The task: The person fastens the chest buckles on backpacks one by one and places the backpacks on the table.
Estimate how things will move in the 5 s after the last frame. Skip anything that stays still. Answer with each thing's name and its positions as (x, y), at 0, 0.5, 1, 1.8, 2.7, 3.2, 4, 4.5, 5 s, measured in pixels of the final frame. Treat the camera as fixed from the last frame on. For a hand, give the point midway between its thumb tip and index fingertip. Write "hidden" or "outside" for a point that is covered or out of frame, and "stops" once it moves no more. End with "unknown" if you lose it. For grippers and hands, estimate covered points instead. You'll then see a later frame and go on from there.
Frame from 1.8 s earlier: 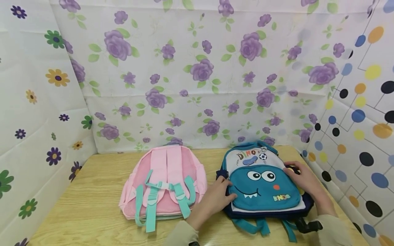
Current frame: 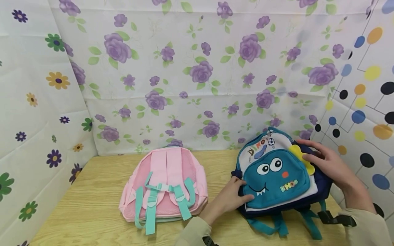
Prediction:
blue dinosaur backpack: (280, 175) (285, 172) (288, 173) (292, 172) (294, 172) (291, 172) (282, 171) (275, 171) (270, 172)
left hand: (246, 187) (251, 188) (256, 189) (265, 190) (267, 190) (264, 194) (256, 184) (250, 176) (240, 170)
right hand: (295, 146) (294, 142) (290, 138) (285, 136) (281, 133) (271, 132) (261, 130) (257, 130) (253, 131)

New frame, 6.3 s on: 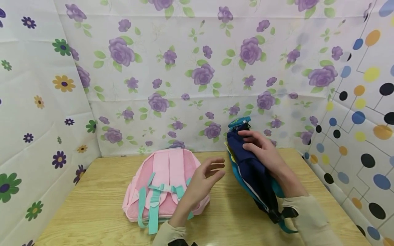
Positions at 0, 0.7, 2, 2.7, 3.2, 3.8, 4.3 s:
blue dinosaur backpack: (255, 172) (242, 174) (242, 178) (246, 179) (250, 181) stops
left hand: (222, 163) (210, 160) (204, 169) (210, 175) (215, 182) (216, 187) (225, 178)
right hand: (238, 137) (215, 160) (248, 161) (261, 169) (260, 173) (260, 176) (261, 177)

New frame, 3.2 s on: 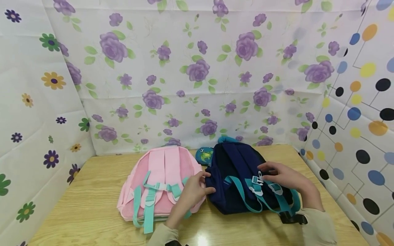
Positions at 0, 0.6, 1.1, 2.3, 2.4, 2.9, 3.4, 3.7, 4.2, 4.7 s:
left hand: (211, 180) (212, 184) (221, 176) (249, 176) (250, 177) (251, 179) (252, 180) stops

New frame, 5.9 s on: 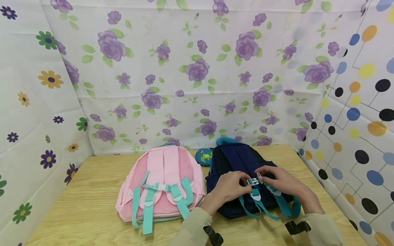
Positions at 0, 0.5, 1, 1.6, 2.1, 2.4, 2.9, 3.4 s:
left hand: (247, 181) (243, 181) stops
right hand: (253, 173) (253, 173) (253, 169) (251, 169) (248, 172) (248, 173) (245, 178) (246, 178)

